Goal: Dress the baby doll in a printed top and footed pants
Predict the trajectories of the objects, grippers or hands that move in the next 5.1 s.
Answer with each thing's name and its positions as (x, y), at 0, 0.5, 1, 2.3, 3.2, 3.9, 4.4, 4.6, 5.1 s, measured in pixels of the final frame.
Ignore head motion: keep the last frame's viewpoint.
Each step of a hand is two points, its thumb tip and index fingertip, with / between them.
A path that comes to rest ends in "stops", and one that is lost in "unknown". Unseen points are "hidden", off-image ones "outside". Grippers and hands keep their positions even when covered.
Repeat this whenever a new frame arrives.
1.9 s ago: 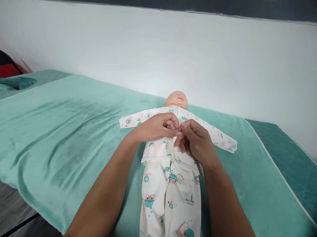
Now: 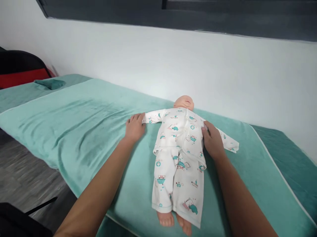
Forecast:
baby doll: (179, 142) (179, 142) (179, 142) (180, 151) (183, 151) (183, 148) (181, 147) (182, 148) (178, 143)
left hand: (143, 123)/(145, 113) (131, 118)/(135, 110) (142, 133)/(145, 123) (157, 217)/(159, 205) (152, 208)/(153, 193) (155, 204)/(160, 199) (154, 212)/(159, 204) (146, 202)/(150, 193) (167, 125)/(169, 123)
right hand: (203, 128)/(203, 122) (230, 146)/(225, 139) (208, 145)/(205, 136) (171, 219)/(167, 221) (193, 232)/outside (184, 226)/(188, 233) (183, 228)/(177, 223) (188, 231)/(188, 225) (202, 136)/(200, 137)

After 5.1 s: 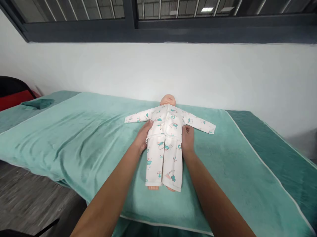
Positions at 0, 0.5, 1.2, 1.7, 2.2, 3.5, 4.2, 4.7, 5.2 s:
printed baby pants: (164, 162) (166, 157) stops
crumpled white cloth bundle: outside outside outside (48, 221) (96, 178) (233, 166) stops
left hand: (154, 120)/(156, 119) (159, 118)/(158, 114) (32, 231)/(27, 224) unknown
right hand: (184, 124)/(183, 126) (185, 124)/(183, 121) (191, 152)/(192, 144) unknown

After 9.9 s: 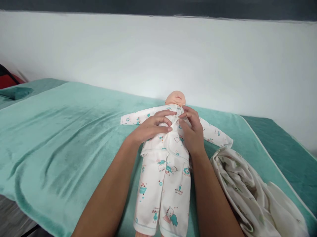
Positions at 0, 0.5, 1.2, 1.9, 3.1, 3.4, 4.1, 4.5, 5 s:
left hand: (173, 129)/(171, 130) (171, 128)/(172, 128) (172, 129)/(177, 131) (175, 127)/(168, 129) (138, 118)/(146, 109) (154, 114)/(161, 109) (145, 112)/(152, 109) (150, 116)/(155, 109) (147, 118)/(151, 108)
right hand: (181, 120)/(180, 118) (175, 120)/(171, 127) (178, 118)/(177, 130) (186, 116)/(180, 121) (196, 125)/(191, 117) (190, 120)/(186, 112) (200, 123)/(195, 116) (200, 129)/(194, 117) (206, 130)/(201, 118)

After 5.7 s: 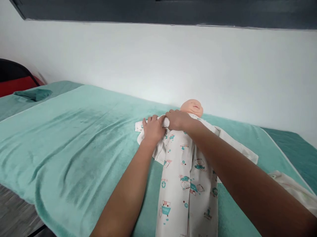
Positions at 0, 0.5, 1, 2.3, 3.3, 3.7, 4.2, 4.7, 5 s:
baby doll: (188, 155) (189, 154) (200, 159) (196, 159) (189, 159) (181, 157) (178, 153) (173, 151) (173, 154)
printed baby top: (186, 142) (186, 141) (174, 144) (192, 147) (205, 150) (217, 154) (218, 154) (218, 154) (217, 156)
left hand: (163, 127)/(165, 116) (163, 127)/(164, 117) (161, 129)/(163, 118) (154, 125)/(155, 123) (222, 140)/(219, 138) (212, 140)/(213, 135) (207, 132)/(210, 129) (201, 125)/(204, 121) (208, 133)/(211, 129)
right hand: (171, 126)/(167, 120) (165, 126)/(166, 124) (177, 121)/(174, 120) (215, 127)/(209, 122) (229, 138)/(223, 132) (229, 138)/(223, 133) (231, 139)/(225, 134) (236, 137)/(237, 132) (248, 139)/(253, 135)

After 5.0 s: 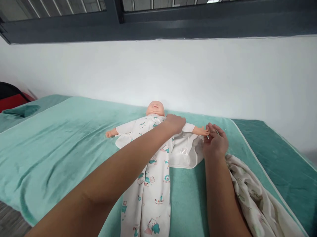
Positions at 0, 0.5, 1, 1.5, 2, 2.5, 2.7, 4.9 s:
baby doll: (152, 151) (154, 148) (154, 148) (154, 148) (154, 148) (156, 142) (157, 137) (158, 138)
printed baby top: (183, 147) (176, 148) stops
printed baby pants: (148, 181) (148, 175) (149, 177) (152, 182) (154, 181) (156, 173) (158, 168) (156, 175)
left hand: (177, 128)/(181, 124) (151, 119)/(152, 117) (157, 127)/(154, 128) (151, 128)/(145, 136) (140, 152)/(135, 146) (137, 140)/(135, 145) (139, 139)/(138, 139) unknown
right hand: (209, 130)/(213, 126) (171, 126)/(169, 123) (158, 133)/(162, 125) (159, 133)/(170, 141) (164, 158)/(171, 152) (167, 148)/(173, 154) (167, 146)/(170, 150) unknown

